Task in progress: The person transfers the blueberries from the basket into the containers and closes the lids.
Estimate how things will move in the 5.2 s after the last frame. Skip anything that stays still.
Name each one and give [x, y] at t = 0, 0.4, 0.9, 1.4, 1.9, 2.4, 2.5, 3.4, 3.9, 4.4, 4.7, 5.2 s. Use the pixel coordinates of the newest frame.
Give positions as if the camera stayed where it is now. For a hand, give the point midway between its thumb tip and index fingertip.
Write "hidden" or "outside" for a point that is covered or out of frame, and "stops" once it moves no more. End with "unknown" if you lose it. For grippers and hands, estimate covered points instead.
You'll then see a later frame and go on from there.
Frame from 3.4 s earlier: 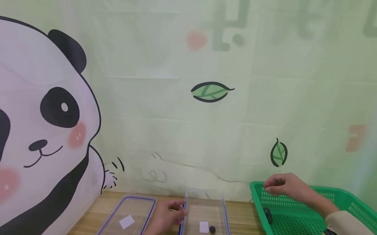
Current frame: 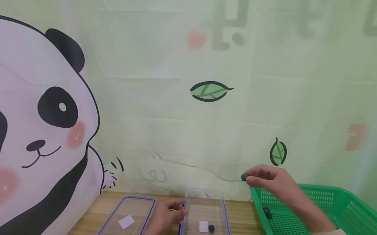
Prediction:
dark blueberry: [244, 177] [224, 195] [206, 218] [204, 233] hidden hidden hidden hidden hidden hidden hidden hidden
dark blueberry: [269, 215] [269, 215] [269, 215] [269, 215] [269, 215] [269, 215] [269, 215] [269, 215] [269, 215] [269, 215] [269, 209] [268, 198]
right hand: [239, 172] [221, 187] [205, 209] [202, 223] [201, 226] [208, 208] [212, 204] [254, 177] [260, 191] [255, 200] [257, 203] [260, 206]

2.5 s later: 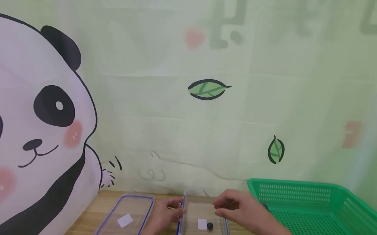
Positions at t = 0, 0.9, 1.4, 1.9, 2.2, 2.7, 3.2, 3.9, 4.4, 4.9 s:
dark blueberry: [267, 213] [267, 213] [267, 213] [267, 213] [266, 206] [266, 196] [265, 186] [248, 178] [220, 196] [203, 226]
right hand: [210, 201] [252, 175] [258, 189] [253, 197] [255, 201] [258, 203] [256, 183] [241, 173] [215, 189] [200, 214]

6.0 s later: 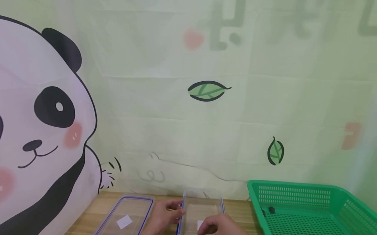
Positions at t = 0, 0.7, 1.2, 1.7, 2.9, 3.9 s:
right hand: [197, 226] [204, 211] [228, 185] [249, 172] [262, 194] [262, 203]

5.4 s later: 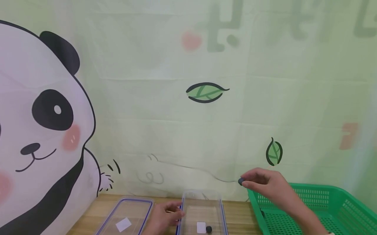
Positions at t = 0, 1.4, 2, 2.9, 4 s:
dark blueberry: [241, 181] [201, 225] hidden hidden hidden
right hand: [235, 176] [199, 214] [196, 227] [200, 221] [246, 171]

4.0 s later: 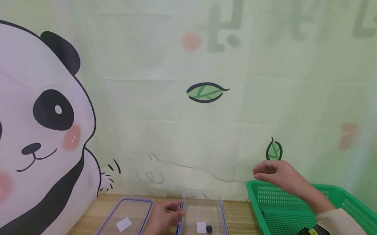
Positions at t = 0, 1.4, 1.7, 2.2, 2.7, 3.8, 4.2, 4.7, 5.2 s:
dark blueberry: [263, 214] hidden hidden hidden hidden [253, 179] [237, 190] [224, 201] [208, 219]
right hand: [246, 171] [254, 202] [254, 204] [254, 205] [251, 196] [247, 174] [231, 186] [219, 195] [205, 211]

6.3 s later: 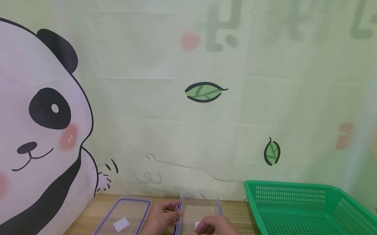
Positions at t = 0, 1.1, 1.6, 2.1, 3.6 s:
right hand: [195, 225] [230, 180] [244, 173] [251, 185] unknown

